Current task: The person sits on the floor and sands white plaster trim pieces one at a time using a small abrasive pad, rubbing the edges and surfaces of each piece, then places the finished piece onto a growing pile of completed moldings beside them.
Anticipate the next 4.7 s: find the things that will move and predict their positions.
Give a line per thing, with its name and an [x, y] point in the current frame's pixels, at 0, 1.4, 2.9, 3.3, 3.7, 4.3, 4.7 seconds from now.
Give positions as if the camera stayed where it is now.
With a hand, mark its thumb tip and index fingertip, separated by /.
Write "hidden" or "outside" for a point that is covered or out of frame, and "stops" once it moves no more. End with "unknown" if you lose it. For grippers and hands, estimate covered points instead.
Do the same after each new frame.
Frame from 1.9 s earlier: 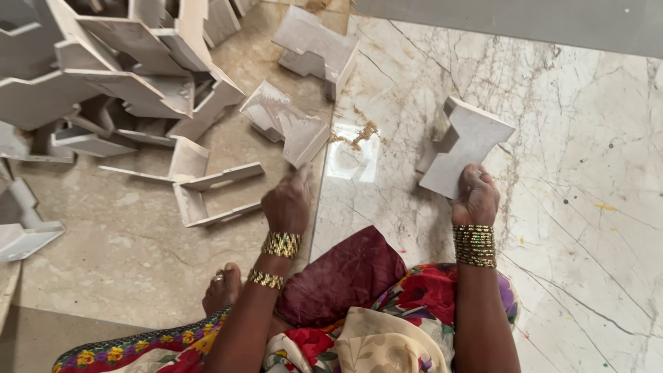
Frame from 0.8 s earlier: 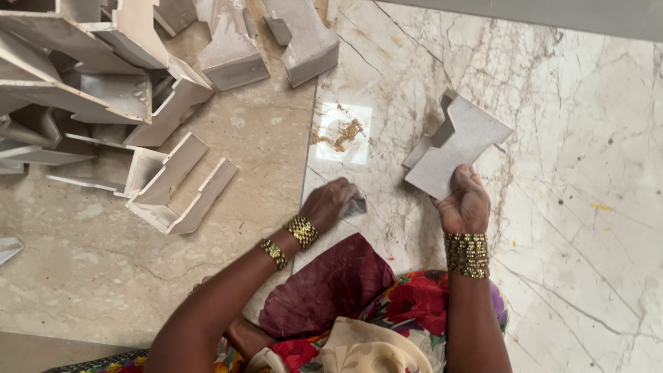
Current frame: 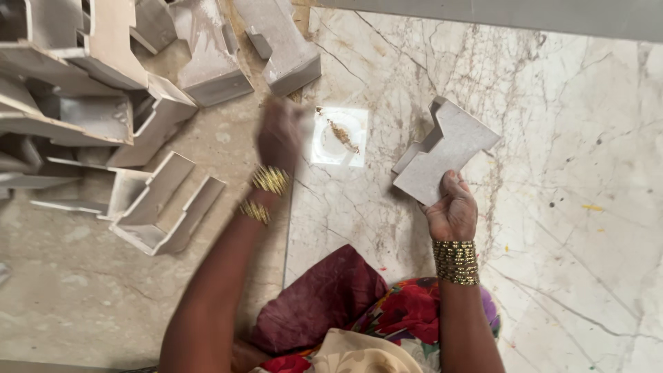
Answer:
white U-shaped plaster trim piece: [445, 150] [368, 158] [348, 167] [346, 171] [360, 164] [387, 151] [345, 180]
small dark abrasive pad: hidden [290, 148] [315, 172] [314, 160] [314, 148] [347, 184] [325, 179]
left hand: [305, 112]/[300, 111] [284, 155]/[281, 141] [306, 179]/[316, 161] [329, 205]/[337, 191] [310, 161]/[317, 142] [334, 193]/[339, 177] [313, 181]/[306, 171]
right hand: [450, 174]/[450, 163] [396, 170]/[396, 161] [364, 167]/[369, 157] [364, 165]/[369, 150] [375, 160]/[379, 156] [401, 152]/[406, 155] [360, 174]/[367, 151]

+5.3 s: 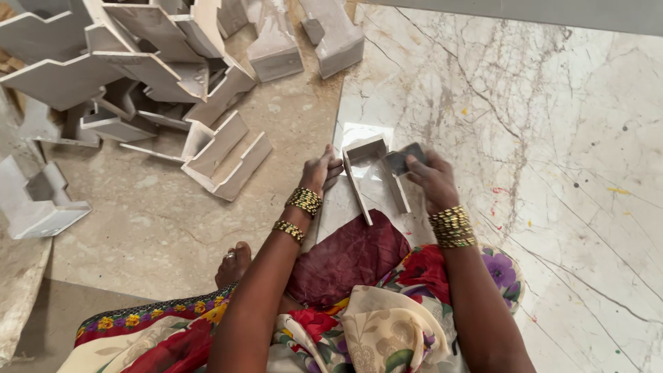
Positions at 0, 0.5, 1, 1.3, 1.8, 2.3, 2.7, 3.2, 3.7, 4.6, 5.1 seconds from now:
white U-shaped plaster trim piece: [374, 174] [371, 178] [355, 164] [358, 179] [359, 180] [358, 177] [356, 170] [366, 172] [361, 169] [349, 170] [357, 162]
small dark abrasive pad: [404, 160] [406, 160] [439, 142] [405, 153] [395, 158] [381, 181] [381, 177] [397, 162] [410, 165] [408, 150] [408, 147]
left hand: [331, 138]/[341, 157] [346, 136]/[354, 148] [328, 149]/[334, 150] [330, 154]/[343, 154] [336, 155]/[343, 154] [337, 156]/[345, 156] [325, 149]/[334, 152] [352, 152]/[355, 161] [390, 194]/[382, 160] [379, 195]/[367, 180] [389, 188]/[383, 159]
right hand: [412, 158]/[411, 151] [406, 155]/[405, 150] [441, 149]/[446, 138] [406, 154]/[410, 147] [390, 169]/[392, 165] [378, 174]/[379, 171] [381, 178]/[380, 168] [391, 165]/[401, 164] [406, 165]/[411, 158] [408, 152]/[406, 143] [420, 151]/[407, 137]

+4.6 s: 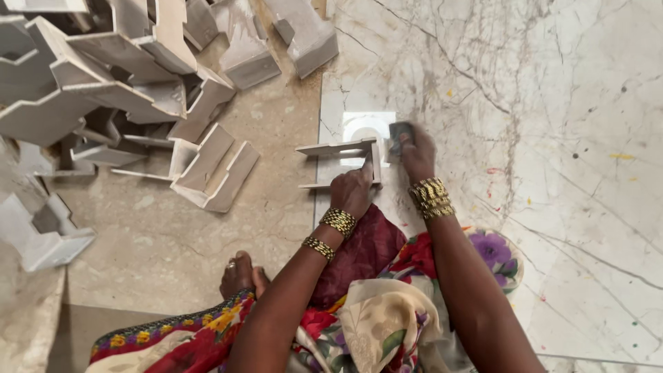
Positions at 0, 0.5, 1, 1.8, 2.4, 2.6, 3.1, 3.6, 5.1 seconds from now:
white U-shaped plaster trim piece: [345, 164] [351, 156] [363, 147] [362, 152] [386, 176] [393, 179] [380, 171] [375, 168] [327, 165]
small dark abrasive pad: [401, 137] [398, 135] [409, 137] [426, 141] [421, 132] [426, 133] [397, 152] [383, 165] [399, 147]
left hand: [377, 186]/[364, 172] [387, 178]/[377, 149] [354, 170]/[356, 164] [346, 142]/[339, 128] [363, 193]/[361, 162] [377, 192]/[365, 159] [388, 191]/[364, 150] [377, 186]/[357, 147] [315, 149]/[293, 133]
right hand: [401, 140]/[399, 130] [410, 138]/[395, 125] [404, 157]/[387, 151] [435, 141]/[422, 127] [426, 130]/[423, 119] [440, 141]/[426, 120] [412, 154]/[398, 139] [395, 160]/[382, 152] [404, 150]/[400, 145]

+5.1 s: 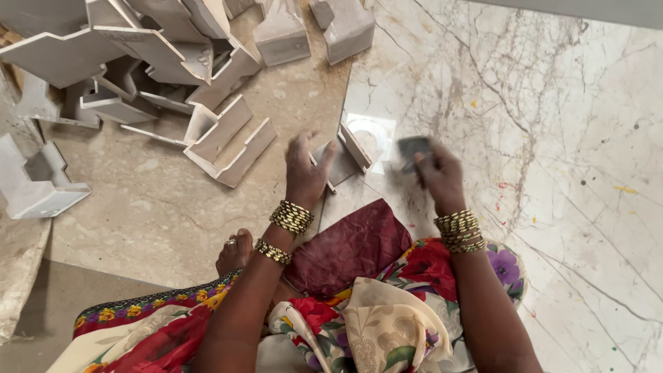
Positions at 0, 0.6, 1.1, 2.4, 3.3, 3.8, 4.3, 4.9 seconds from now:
white U-shaped plaster trim piece: [343, 157] [350, 168] [372, 171] [360, 179] [358, 142] [368, 162] [377, 175] [369, 167]
small dark abrasive pad: [413, 151] [361, 170] hidden hidden [431, 154] [406, 162] [391, 125] [380, 142]
left hand: [335, 139]/[314, 119] [308, 144]/[305, 137] [348, 152]/[343, 138] [336, 153]/[334, 139] [329, 151]/[329, 147] [353, 140]/[352, 158] [367, 159]/[369, 168] [345, 152]/[344, 133]
right hand: [418, 155]/[414, 149] [375, 194]/[369, 168] [362, 187]/[357, 170] [390, 217]/[383, 187] [439, 157]/[444, 135] [415, 154]/[418, 142] [395, 120]/[401, 112] [367, 187]/[372, 169]

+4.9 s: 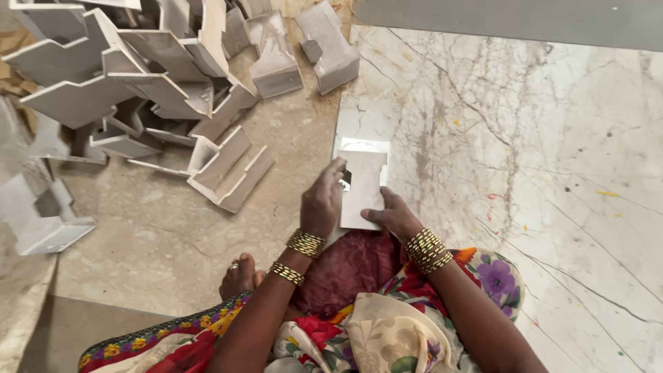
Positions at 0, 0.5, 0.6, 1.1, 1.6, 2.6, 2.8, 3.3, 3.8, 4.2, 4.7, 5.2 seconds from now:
white U-shaped plaster trim piece: [363, 189] [360, 184] [361, 182] [362, 173] [350, 172] [363, 165] [365, 172] [363, 183] [358, 183] [361, 175] [388, 161] [387, 145]
small dark abrasive pad: [371, 164] [364, 177] [365, 174] [393, 168] [353, 136] hidden hidden hidden hidden [367, 183] [334, 161] [347, 147]
left hand: [338, 175]/[337, 157] [354, 205]/[371, 180] [355, 199]/[372, 176] [382, 183]/[399, 166] [336, 152]/[357, 134] [376, 226]/[390, 210] [354, 197]/[364, 180] [336, 164]/[349, 156] [350, 150]/[364, 133] [355, 203]/[372, 187] [328, 167]/[332, 163] [334, 161]/[333, 141]
right hand: [362, 207]/[367, 190] [369, 212]/[366, 195] [365, 211]/[365, 193] [365, 207]/[363, 191] [366, 192]/[359, 185] [415, 162]/[376, 169] [376, 176]/[372, 166] [372, 192]/[368, 176] [367, 191]/[364, 174] [381, 187]/[379, 162] [376, 173]/[416, 143] [415, 158]/[398, 151]

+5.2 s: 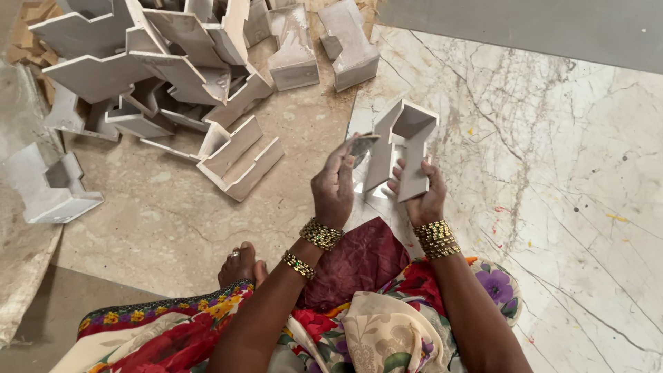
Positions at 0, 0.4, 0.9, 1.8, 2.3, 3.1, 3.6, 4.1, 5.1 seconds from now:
white U-shaped plaster trim piece: [401, 148] [403, 146] [399, 151] [388, 154] [354, 167] [348, 174] [356, 176] [373, 163] [384, 158]
small dark abrasive pad: [363, 146] [356, 157] [350, 166] [360, 157] [366, 152] [367, 156] [371, 165] hidden hidden
left hand: [349, 158]/[350, 139] [389, 215]/[405, 197] [342, 176]/[348, 171] [372, 189]/[375, 186] [365, 160]/[366, 139] [357, 160]/[358, 141] [364, 171]/[365, 151] [364, 183]/[374, 186] [394, 207]/[399, 184]
right hand: [428, 164]/[411, 155] [432, 165]/[395, 154] [420, 170]/[395, 160] [416, 175]/[397, 167] [390, 183]/[370, 174] [381, 192]/[369, 171] [385, 191]/[373, 178] [403, 180]/[391, 160] [422, 168]/[407, 147]

